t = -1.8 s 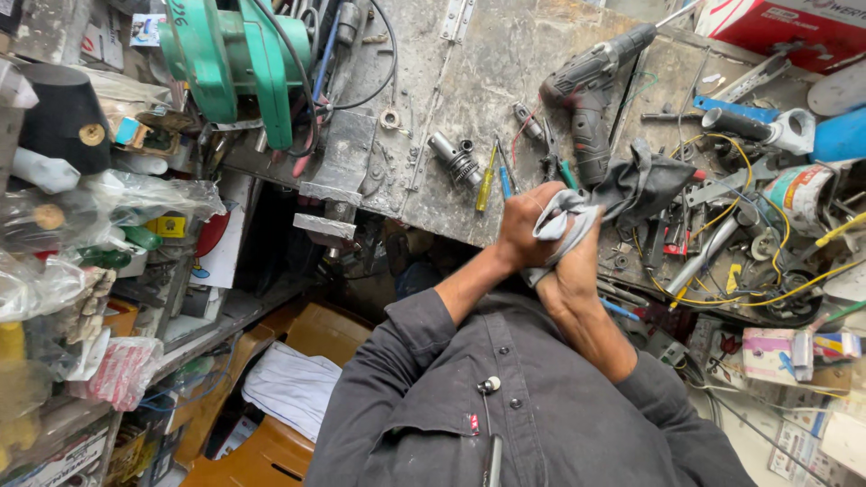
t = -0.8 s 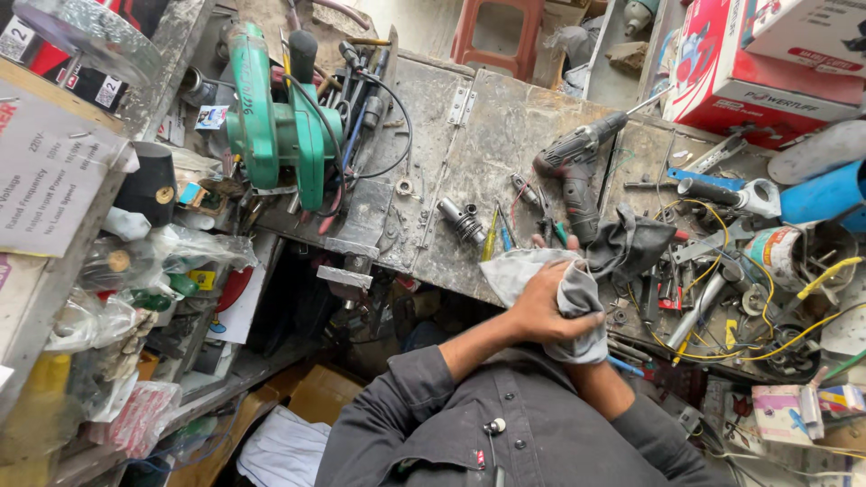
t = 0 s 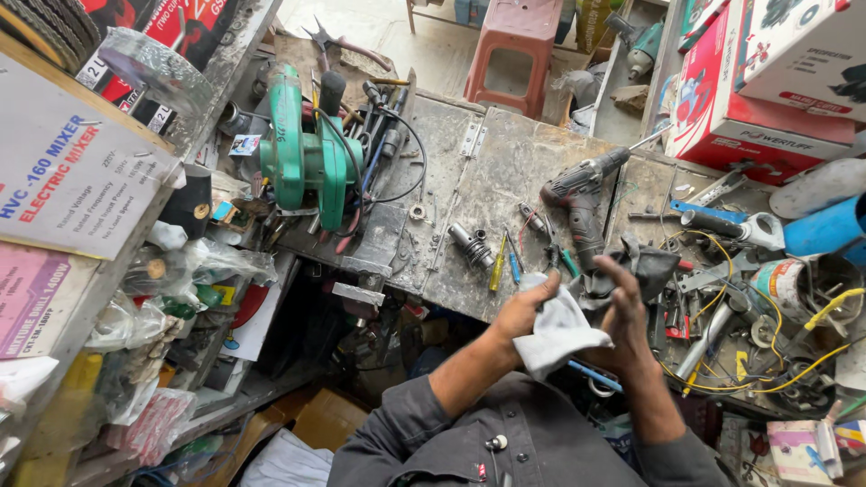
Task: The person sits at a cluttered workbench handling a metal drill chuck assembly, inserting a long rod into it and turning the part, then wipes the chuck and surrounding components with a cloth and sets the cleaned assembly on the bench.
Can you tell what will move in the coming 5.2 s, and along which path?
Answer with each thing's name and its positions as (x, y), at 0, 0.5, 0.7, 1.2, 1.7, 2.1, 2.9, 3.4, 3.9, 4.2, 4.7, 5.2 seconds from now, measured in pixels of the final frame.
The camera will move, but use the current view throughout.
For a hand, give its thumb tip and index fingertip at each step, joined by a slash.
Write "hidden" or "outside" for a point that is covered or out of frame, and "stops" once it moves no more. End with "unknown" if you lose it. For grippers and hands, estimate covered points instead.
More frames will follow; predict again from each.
light grey cloth: (558, 329) (593, 294) (610, 293) (589, 329) (589, 324) (621, 301) (568, 309) (577, 285) (585, 324) (556, 325) (595, 323) (568, 292)
left hand: (554, 269)/(579, 286) (602, 377)/(596, 293) (583, 365)/(582, 318) (586, 400)/(592, 348) (599, 347)/(579, 341) (566, 284)/(542, 248) (576, 311)/(564, 292) (561, 312)/(568, 296) (591, 308)/(590, 296) (546, 276)/(573, 294) (569, 302)/(557, 291) (574, 298)/(563, 276)
right hand: (559, 328)/(619, 291) (611, 290)/(579, 273) (645, 289)/(600, 271) (567, 330)/(543, 326) (595, 320)/(568, 326) (618, 323)/(589, 289) (578, 300)/(556, 294) (660, 297)/(576, 285) (578, 289)/(622, 269) (551, 323)/(581, 297) (574, 331)/(533, 311) (600, 298)/(561, 286)

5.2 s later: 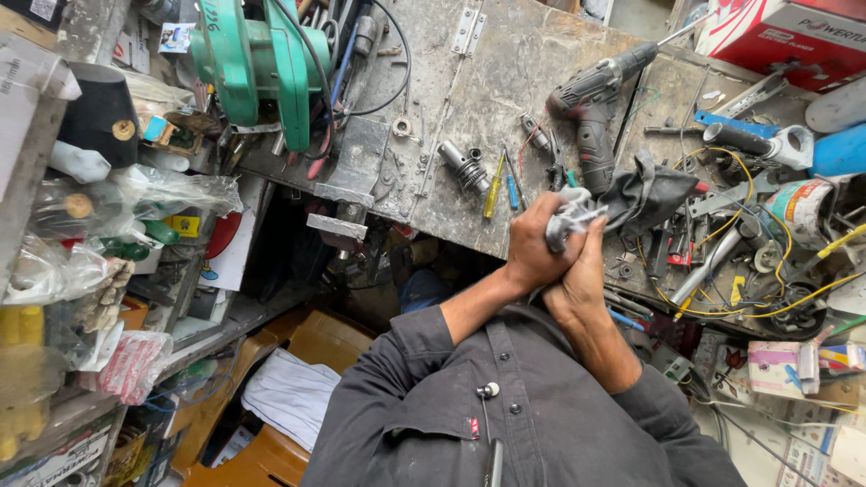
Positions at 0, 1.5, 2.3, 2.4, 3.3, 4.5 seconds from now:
light grey cloth: (572, 219) (615, 264) (590, 193) (603, 192) (542, 184) (353, 161)
left hand: (580, 227)/(571, 202) (613, 242)/(605, 266) (514, 172)/(563, 163) (564, 203)/(599, 176) (535, 178)/(548, 189) (359, 165)/(347, 171)
right hand: (605, 224)/(563, 211) (614, 252)/(661, 204) (567, 280)/(622, 204) (559, 268)/(601, 203) (588, 274)/(539, 211) (446, 102)/(451, 99)

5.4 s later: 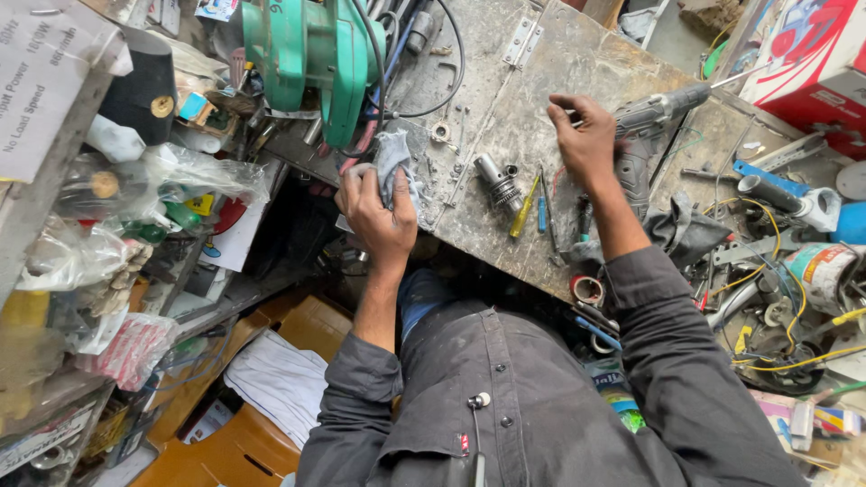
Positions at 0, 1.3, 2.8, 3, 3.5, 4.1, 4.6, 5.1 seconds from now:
grey power drill with long bit: (641, 126) (669, 141) (693, 236) stops
dark grey rag: (687, 233) (629, 256) (741, 311) stops
green-handled pliers: (602, 206) (602, 206) (602, 206) (598, 195) (568, 174) (475, 61) stops
short metal piston cylinder: (575, 158) (575, 158) (575, 158) (575, 158) (575, 158) (575, 158) (575, 158) (591, 132)
left hand: (403, 171)/(386, 177) (401, 174)/(381, 173) (391, 173)/(373, 165) (390, 172)/(374, 164) (394, 173)/(384, 170) stops
right hand: (553, 108)/(554, 97) (636, 201)/(659, 189) (683, 238)/(696, 221) (578, 205)/(604, 190) (557, 155)/(569, 145) (468, 45)/(489, 31) (590, 162)/(600, 154) (580, 143)/(585, 137)

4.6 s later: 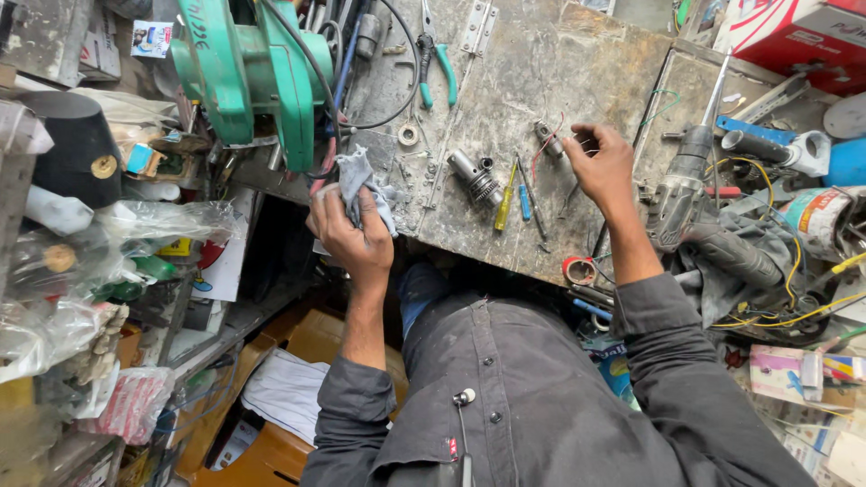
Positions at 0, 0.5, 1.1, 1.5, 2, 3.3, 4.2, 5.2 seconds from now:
short metal piston cylinder: (549, 139) (562, 109) (414, 98) (418, 104) stops
metal chuck assembly with spring: (475, 177) (475, 177) (475, 177) (475, 177) (475, 177) (470, 174) (407, 144) (412, 144)
right hand: (567, 138)/(576, 129) (554, 120)/(559, 112) (410, 111)/(427, 96) (447, 127)/(463, 110) (517, 176)/(528, 163) (465, 196)/(488, 172) (406, 175)/(426, 148) (458, 153)/(462, 138)

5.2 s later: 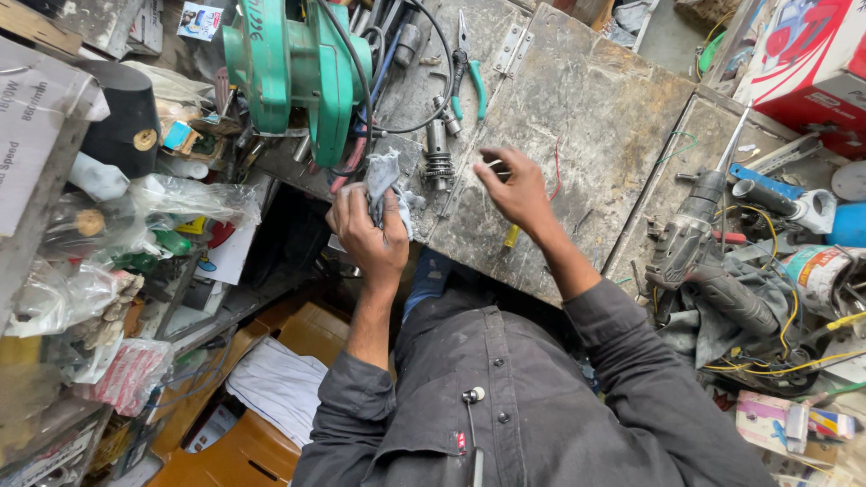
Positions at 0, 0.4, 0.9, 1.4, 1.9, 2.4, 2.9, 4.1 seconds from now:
small metal bushing: (504, 180) (504, 180) (505, 181) (517, 182) (504, 167) (468, 103) stops
small blue screwdriver: (535, 226) (535, 226) (535, 226) (535, 226) (535, 226) (535, 226) (535, 226) (541, 189)
right hand: (478, 167)/(484, 154) (504, 196)/(510, 169) (500, 194)/(500, 170) (528, 186)/(517, 172) (509, 174)/(504, 160) (470, 113)/(467, 92) (503, 126)/(509, 106) (537, 189)/(541, 195)

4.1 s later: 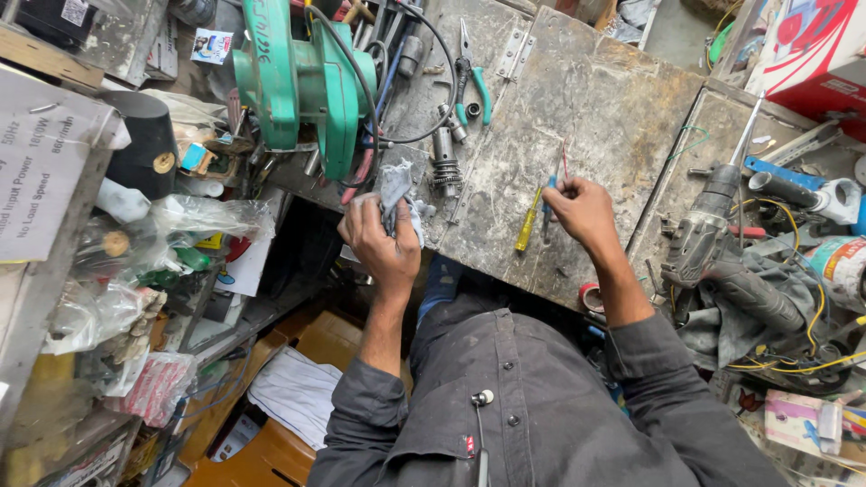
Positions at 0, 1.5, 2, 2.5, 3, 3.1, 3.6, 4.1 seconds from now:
light grey cloth: (398, 193) (391, 199) (392, 200) (589, 248) (522, 241) (523, 261) (527, 233) (541, 248)
small blue screwdriver: (549, 191) (431, 101) stops
yellow screwdriver: (526, 227) (590, 217) (754, 242) (775, 258) stops
left hand: (404, 199)/(384, 198) (396, 201)/(378, 192) (393, 201)/(377, 188) (594, 306)/(586, 238) (513, 220)/(530, 202) (491, 196)/(547, 202) (576, 257)/(581, 255) (563, 220)/(548, 219)
right hand: (546, 191)/(551, 196) (578, 235)/(600, 223) (750, 256)/(760, 250) (622, 231)/(572, 193) (519, 240)/(581, 196) (518, 249)/(600, 208) (569, 257)/(533, 218) (604, 235)/(534, 224)

